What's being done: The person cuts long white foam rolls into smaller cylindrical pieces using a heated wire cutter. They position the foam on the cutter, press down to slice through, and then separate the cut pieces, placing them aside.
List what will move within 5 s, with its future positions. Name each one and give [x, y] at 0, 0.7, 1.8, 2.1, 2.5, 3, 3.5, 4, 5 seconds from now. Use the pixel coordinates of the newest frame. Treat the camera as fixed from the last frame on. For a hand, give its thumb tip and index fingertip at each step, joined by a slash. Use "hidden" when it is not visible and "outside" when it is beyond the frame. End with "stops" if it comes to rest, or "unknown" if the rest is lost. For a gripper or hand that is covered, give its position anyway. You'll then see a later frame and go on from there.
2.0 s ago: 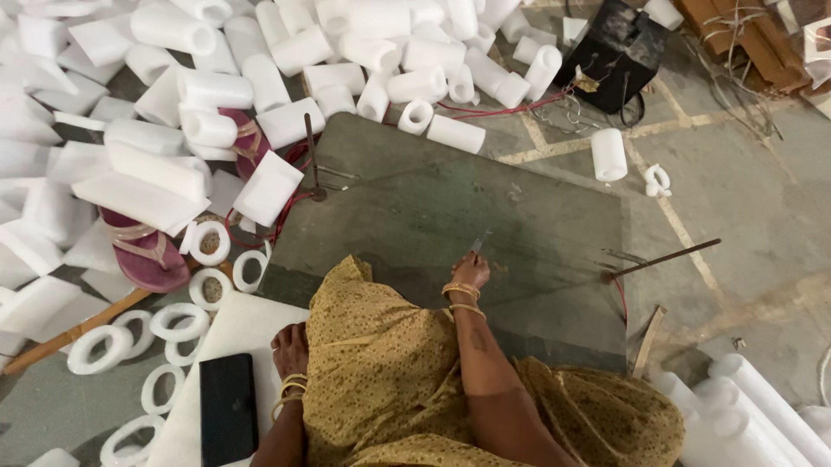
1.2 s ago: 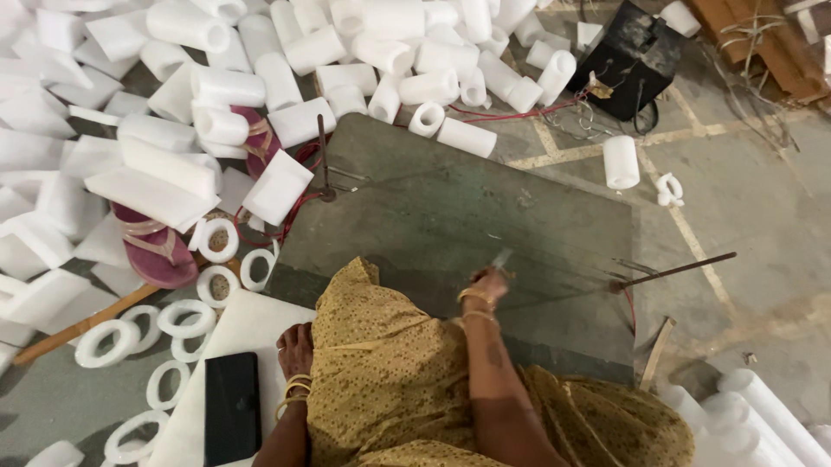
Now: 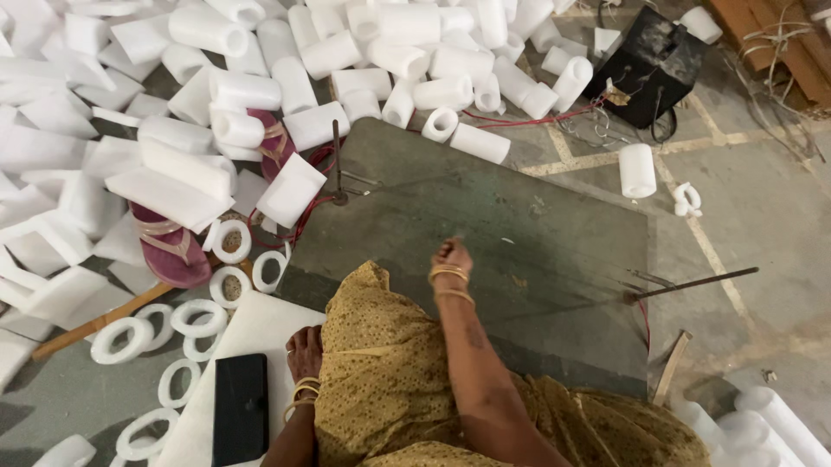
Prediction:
small metal blade: [458, 232] [492, 257] [549, 267] [467, 251] [525, 259] [447, 241] [526, 266] [443, 244] [477, 242]
right hand: [456, 238]/[449, 243] [484, 250]/[476, 259] [538, 273]/[530, 277] [470, 263]/[465, 264] [524, 265]/[512, 274] [449, 249]/[445, 262] [523, 273]/[516, 280] [444, 248]/[440, 259] [479, 257]/[480, 260]

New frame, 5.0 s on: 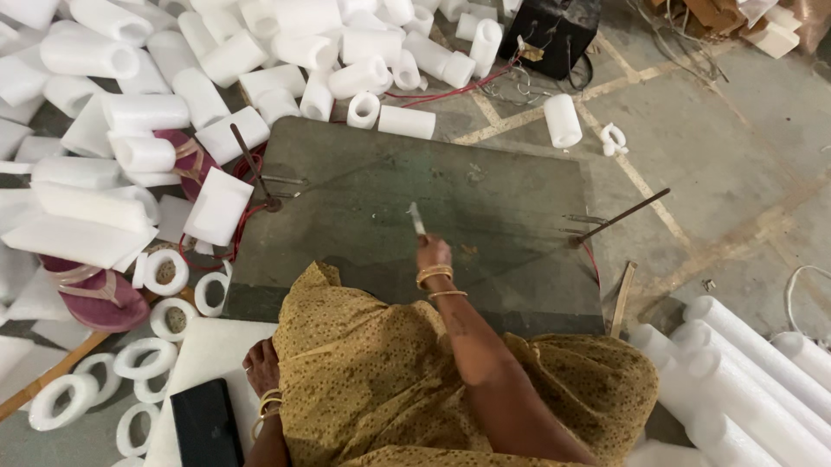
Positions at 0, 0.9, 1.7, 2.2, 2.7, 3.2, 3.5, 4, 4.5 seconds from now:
small metal blade: [417, 219] [464, 236] hidden hidden hidden hidden hidden [336, 219] [434, 222]
right hand: [422, 234]/[424, 237] [454, 243]/[457, 250] [489, 242]/[493, 242] [458, 228]/[462, 238] [486, 237]/[486, 239] [512, 245]/[505, 252] [456, 213]/[451, 214] [335, 211]/[333, 225] [432, 223]/[423, 228]

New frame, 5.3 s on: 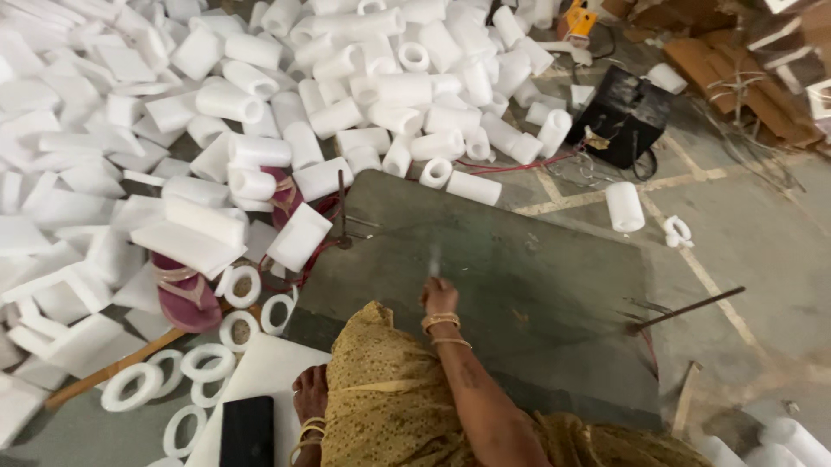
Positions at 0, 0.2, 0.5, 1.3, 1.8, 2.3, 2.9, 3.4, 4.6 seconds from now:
small metal blade: [435, 262] [493, 285] [438, 264] [517, 290] [410, 261] [482, 277] [425, 264] [408, 242] [438, 248]
right hand: [429, 274]/[423, 278] [487, 287]/[480, 294] [435, 276]/[430, 280] [510, 297]/[505, 302] [414, 274]/[414, 279] [477, 289]/[477, 291] [431, 278]/[426, 275] [427, 265]/[428, 261] [448, 277]/[452, 278]

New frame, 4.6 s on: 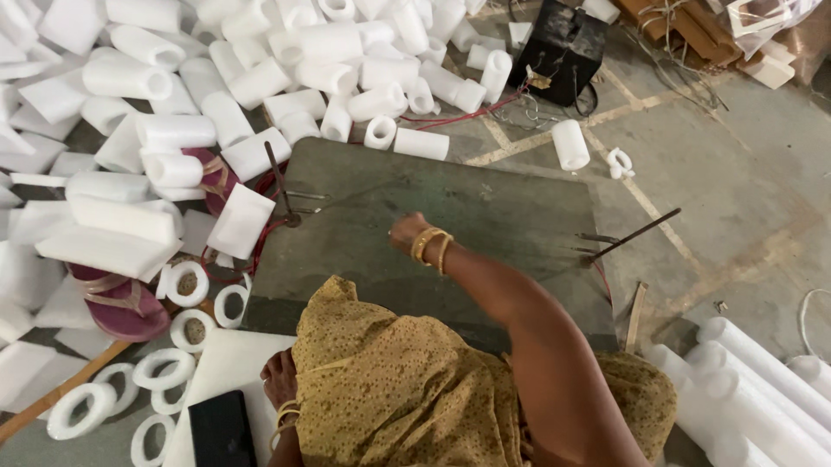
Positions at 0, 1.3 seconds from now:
right hand: [405, 240]/[409, 241] [419, 223]/[414, 231]

